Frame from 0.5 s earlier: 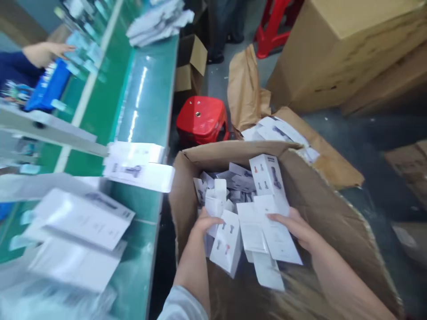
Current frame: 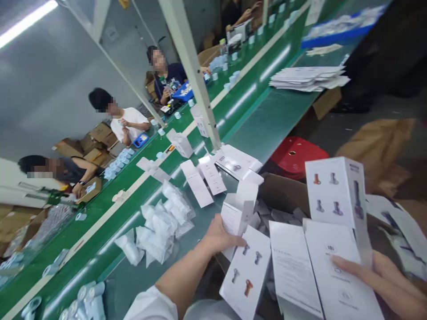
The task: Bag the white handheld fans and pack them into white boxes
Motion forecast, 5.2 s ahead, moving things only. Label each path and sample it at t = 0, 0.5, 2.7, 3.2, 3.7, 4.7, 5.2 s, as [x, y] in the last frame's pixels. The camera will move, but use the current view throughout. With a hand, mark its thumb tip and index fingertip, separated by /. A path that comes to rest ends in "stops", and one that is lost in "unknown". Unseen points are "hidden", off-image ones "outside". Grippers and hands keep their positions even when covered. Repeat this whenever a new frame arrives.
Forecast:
pair of white fan boxes: [230, 221] [187, 196] [193, 202] stops
bunch of white fan boxes: [324, 244] [216, 151] [232, 161] stops
white fan box: hidden hidden [141, 235] [133, 256] [124, 276] [109, 252] [125, 212]
bagged handheld fan: [129, 247] [129, 247] [125, 261] [73, 290] [100, 282] [108, 255] hidden
right hand: [333, 256]/[338, 240] [208, 162]/[219, 146] [117, 241]/[122, 235] unknown

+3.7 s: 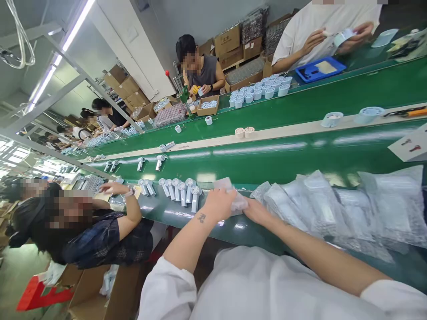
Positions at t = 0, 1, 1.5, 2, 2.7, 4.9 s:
white fan box: [235, 203] [225, 172] [249, 146] [261, 141] stops
white fan box: hidden hidden hidden outside hidden [240, 147]
bagged handheld fan: [228, 194] [229, 175] hidden hidden hidden hidden
bagged handheld fan: hidden [280, 207] [280, 207] [297, 208] [231, 178] hidden
left hand: [225, 204]/[233, 196] [224, 180]/[230, 176] [245, 147]/[249, 142] [332, 219]/[338, 221] [218, 184]/[212, 175] [406, 205]/[418, 211]
right hand: [237, 201]/[230, 201] [359, 211]/[347, 206] unknown

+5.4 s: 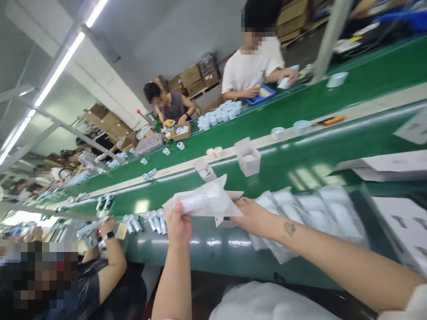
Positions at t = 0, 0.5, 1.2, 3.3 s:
white fan box: [299, 232] [202, 226] [208, 228] [183, 179]
bagged handheld fan: [202, 201] [188, 226] [207, 226] hidden
left hand: [180, 202]/[178, 198] [181, 245]/[180, 235] [199, 229]/[202, 222] [269, 251]/[277, 251]

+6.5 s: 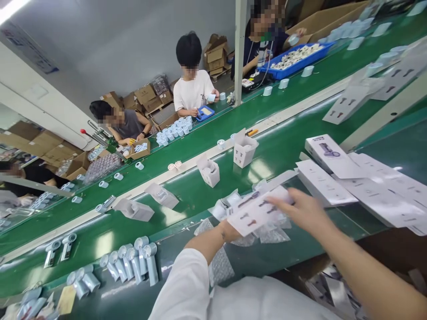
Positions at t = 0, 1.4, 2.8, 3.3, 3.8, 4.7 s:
white fan box: [259, 212] [219, 222] [148, 226] [119, 220] [126, 218] [126, 218]
white fan box: [324, 184] [324, 184] [324, 184] [324, 184] [315, 171] [229, 235]
bagged handheld fan: [223, 213] [203, 219] hidden hidden hidden hidden
bagged handheld fan: hidden hidden [242, 215] [242, 215] [231, 215] [209, 215]
left hand: [242, 231]/[250, 230] [191, 224]/[182, 215] [147, 235]/[144, 231] [122, 222]/[120, 223] unknown
right hand: [268, 199]/[280, 203] [214, 209]/[210, 205] [248, 210]/[250, 207] [303, 223]/[304, 223] [297, 172]/[302, 163] [235, 239]/[227, 216]

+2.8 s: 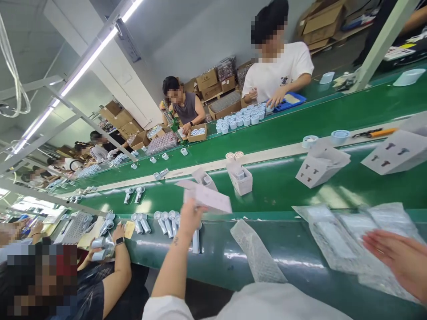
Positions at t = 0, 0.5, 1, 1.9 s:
white fan box: [208, 198] [177, 186] [186, 186] [186, 186]
white fan box: outside outside outside [321, 245]
bagged handheld fan: [330, 236] [330, 236] [313, 228] [280, 214]
left hand: [205, 206]/[203, 202] [179, 188]/[178, 188] unknown
right hand: [357, 229]/[362, 228] outside outside [328, 254]/[318, 223]

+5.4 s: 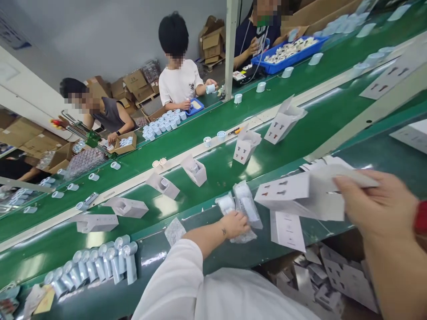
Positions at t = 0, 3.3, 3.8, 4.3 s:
white fan box: [304, 194] [85, 231] stops
white fan box: [288, 229] hidden [269, 212] [214, 211]
bagged handheld fan: [248, 204] [248, 204] [233, 205] [203, 211]
left hand: [243, 229]/[244, 228] [130, 224]/[134, 226] [227, 222]/[223, 209] [200, 237]/[196, 225]

